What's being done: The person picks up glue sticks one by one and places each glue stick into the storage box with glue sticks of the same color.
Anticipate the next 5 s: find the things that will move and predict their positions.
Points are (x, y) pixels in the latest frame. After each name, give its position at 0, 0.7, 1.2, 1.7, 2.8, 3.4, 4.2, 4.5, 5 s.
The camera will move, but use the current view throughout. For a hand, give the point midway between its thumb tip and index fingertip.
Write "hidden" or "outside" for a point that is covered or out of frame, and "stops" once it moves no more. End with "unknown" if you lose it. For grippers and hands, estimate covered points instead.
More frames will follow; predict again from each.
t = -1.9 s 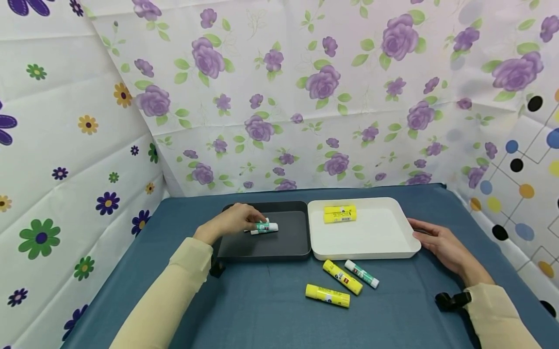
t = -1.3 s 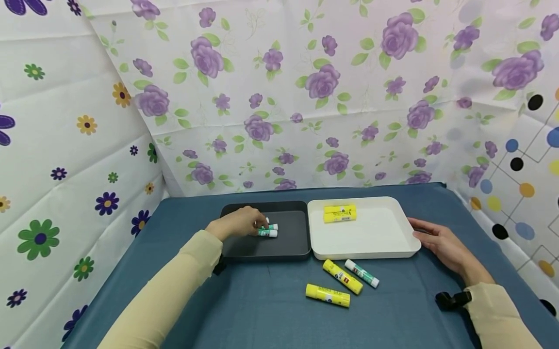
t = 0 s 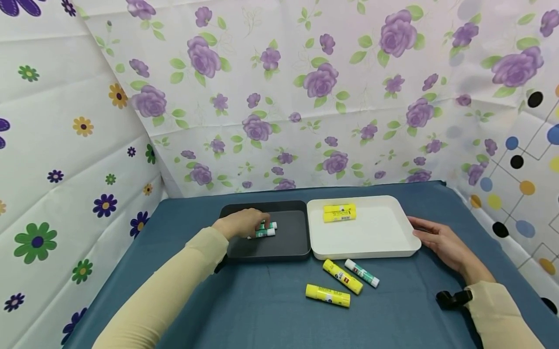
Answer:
left hand: (259, 230) (262, 228) (277, 231) (297, 253) (320, 282) (321, 294) (324, 294) (325, 293) (328, 283)

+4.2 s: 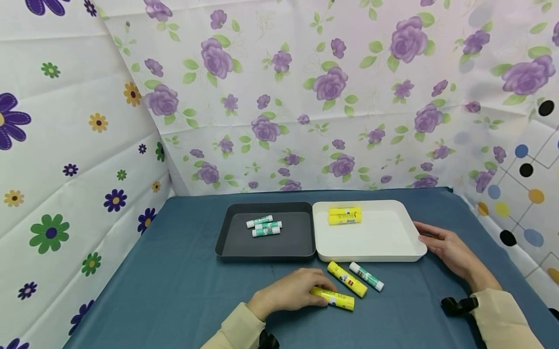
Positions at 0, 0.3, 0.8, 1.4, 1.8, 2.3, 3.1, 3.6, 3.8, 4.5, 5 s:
yellow glue stick: (334, 299) (335, 299) (336, 288) (337, 281) (339, 266) (341, 243) (350, 220) (354, 213) (352, 212) (350, 216) (350, 221)
left hand: (329, 295) (330, 295) (333, 284) (333, 278) (334, 264) (336, 243) (343, 218) (345, 211) (345, 210) (344, 213) (345, 219)

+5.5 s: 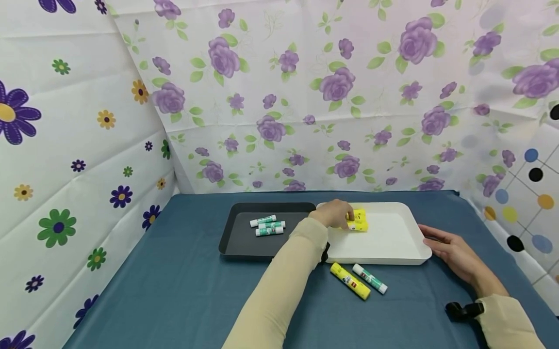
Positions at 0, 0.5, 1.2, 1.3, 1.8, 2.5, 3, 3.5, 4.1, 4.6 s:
left hand: (347, 224) (345, 224) (350, 221) (351, 221) (350, 235) (348, 258) (348, 270) (350, 275) (346, 283) (345, 287)

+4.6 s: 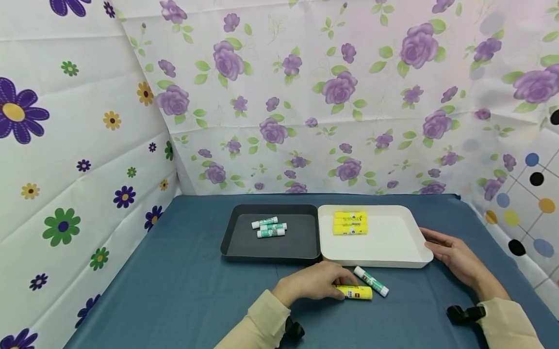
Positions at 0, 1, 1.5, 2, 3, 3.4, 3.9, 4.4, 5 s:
yellow glue stick with red label: (354, 292) (360, 287) (361, 281) (360, 256) (364, 235) (363, 227) (358, 223) (361, 227) (364, 234)
left hand: (347, 289) (353, 283) (354, 278) (352, 254) (356, 233) (355, 224) (351, 222) (355, 225) (356, 231)

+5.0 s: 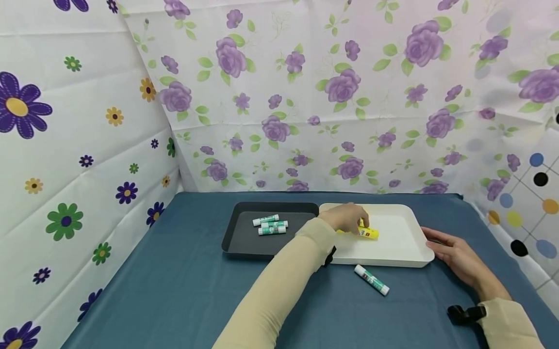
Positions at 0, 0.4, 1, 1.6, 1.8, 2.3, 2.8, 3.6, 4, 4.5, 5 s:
left hand: (357, 230) (356, 231) (354, 229) (354, 230) (355, 230) (356, 228) (357, 232) (373, 258) (372, 269) (368, 277) (364, 281)

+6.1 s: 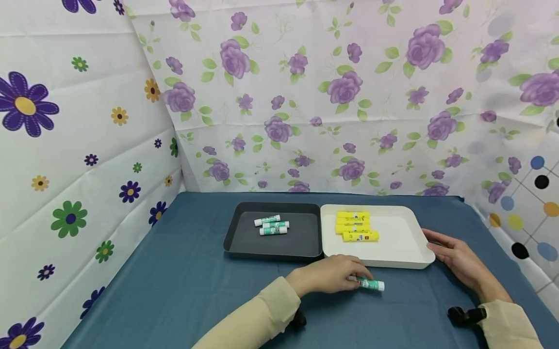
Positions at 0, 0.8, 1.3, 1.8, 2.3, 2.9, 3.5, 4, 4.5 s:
green and white glue stick: (370, 284) (331, 248) (302, 232) (292, 225) (283, 231) stops
left hand: (361, 280) (325, 245) (298, 230) (288, 223) (280, 229) stops

